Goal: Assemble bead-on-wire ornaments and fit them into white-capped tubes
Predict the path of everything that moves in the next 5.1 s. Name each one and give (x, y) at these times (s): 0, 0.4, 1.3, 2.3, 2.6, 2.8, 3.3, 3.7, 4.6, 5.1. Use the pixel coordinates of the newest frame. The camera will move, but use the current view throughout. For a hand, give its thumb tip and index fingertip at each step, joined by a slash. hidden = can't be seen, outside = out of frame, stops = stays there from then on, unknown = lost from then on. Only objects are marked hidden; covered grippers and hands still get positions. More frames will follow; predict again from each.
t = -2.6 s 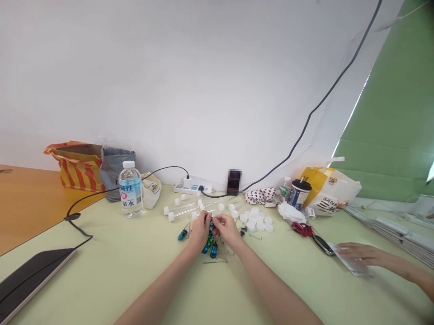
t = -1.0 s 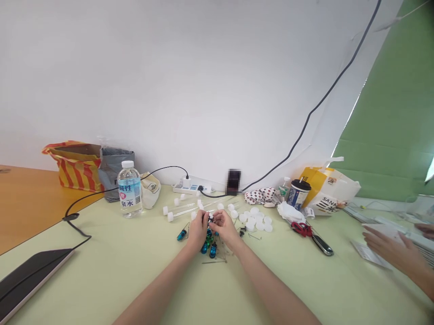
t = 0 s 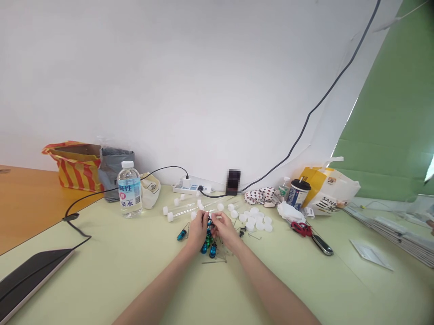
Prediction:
shiny blue bead ornament: (182, 236) (182, 236) (182, 236) (182, 236) (182, 236) (182, 236) (182, 236) (182, 236) (181, 235) (187, 228)
shiny blue bead ornament: (212, 252) (212, 252) (212, 252) (212, 252) (212, 252) (212, 252) (212, 252) (212, 252) (211, 245) (210, 242)
small black fitting: hidden hidden hidden hidden (213, 221) (216, 219) (217, 221) (222, 221) hidden hidden
left hand: (208, 214)/(208, 220) (208, 214)/(208, 219) (209, 215)/(208, 220) (208, 215)/(209, 220) (208, 215)/(208, 219) (208, 213)/(206, 223) (212, 214)/(209, 225) (212, 220)/(209, 225) (192, 230)/(187, 223) (188, 233)/(183, 232)
right hand: (212, 216)/(213, 219) (214, 215)/(213, 222) (213, 217)/(213, 220) (212, 218)/(213, 219) (212, 218)/(214, 220) (209, 223)/(212, 220) (208, 223)/(211, 223) (214, 222)/(217, 222) (206, 259)/(211, 248) (208, 250)/(211, 246)

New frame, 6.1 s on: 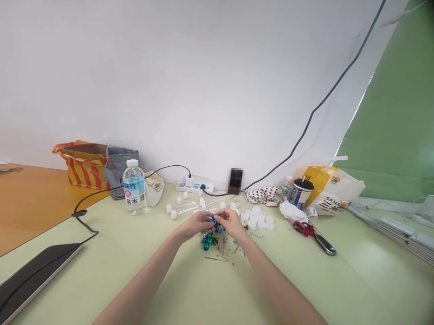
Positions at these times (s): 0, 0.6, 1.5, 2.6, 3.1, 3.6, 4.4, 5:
left hand: (217, 224)/(219, 221) (220, 216)/(217, 215) (212, 211)/(211, 216) (209, 213)/(211, 225) (207, 214)/(207, 227) stops

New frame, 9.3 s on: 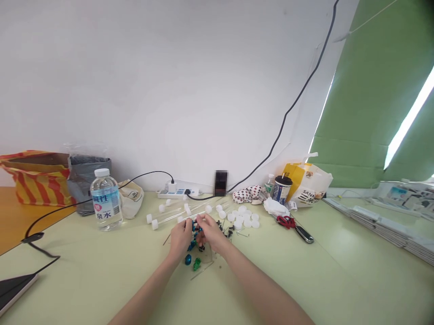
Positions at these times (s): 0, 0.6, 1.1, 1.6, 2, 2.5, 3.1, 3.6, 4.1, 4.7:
small black fitting: hidden hidden hidden hidden (199, 222) (199, 226) (196, 224) (208, 224) (207, 224) hidden
shiny green bead: (197, 265) (197, 265) (197, 265) (197, 265) (197, 265) (197, 265) (197, 265) (197, 265) (197, 265) (197, 243)
left hand: (191, 220)/(191, 233) (191, 220)/(191, 232) (190, 219)/(192, 232) (191, 220)/(192, 232) (191, 220)/(192, 232) (191, 220)/(192, 232) (189, 219)/(190, 231) (187, 219)/(184, 233) (196, 227)/(189, 234) (217, 275)/(226, 248)
right hand: (197, 218)/(196, 221) (196, 219)/(196, 221) (193, 225)/(195, 220) (197, 218)/(198, 221) (195, 221)/(196, 221) (198, 217)/(198, 221) (196, 222)/(198, 220) (204, 227)/(204, 226) (209, 226)/(209, 227) (235, 210)/(232, 210)

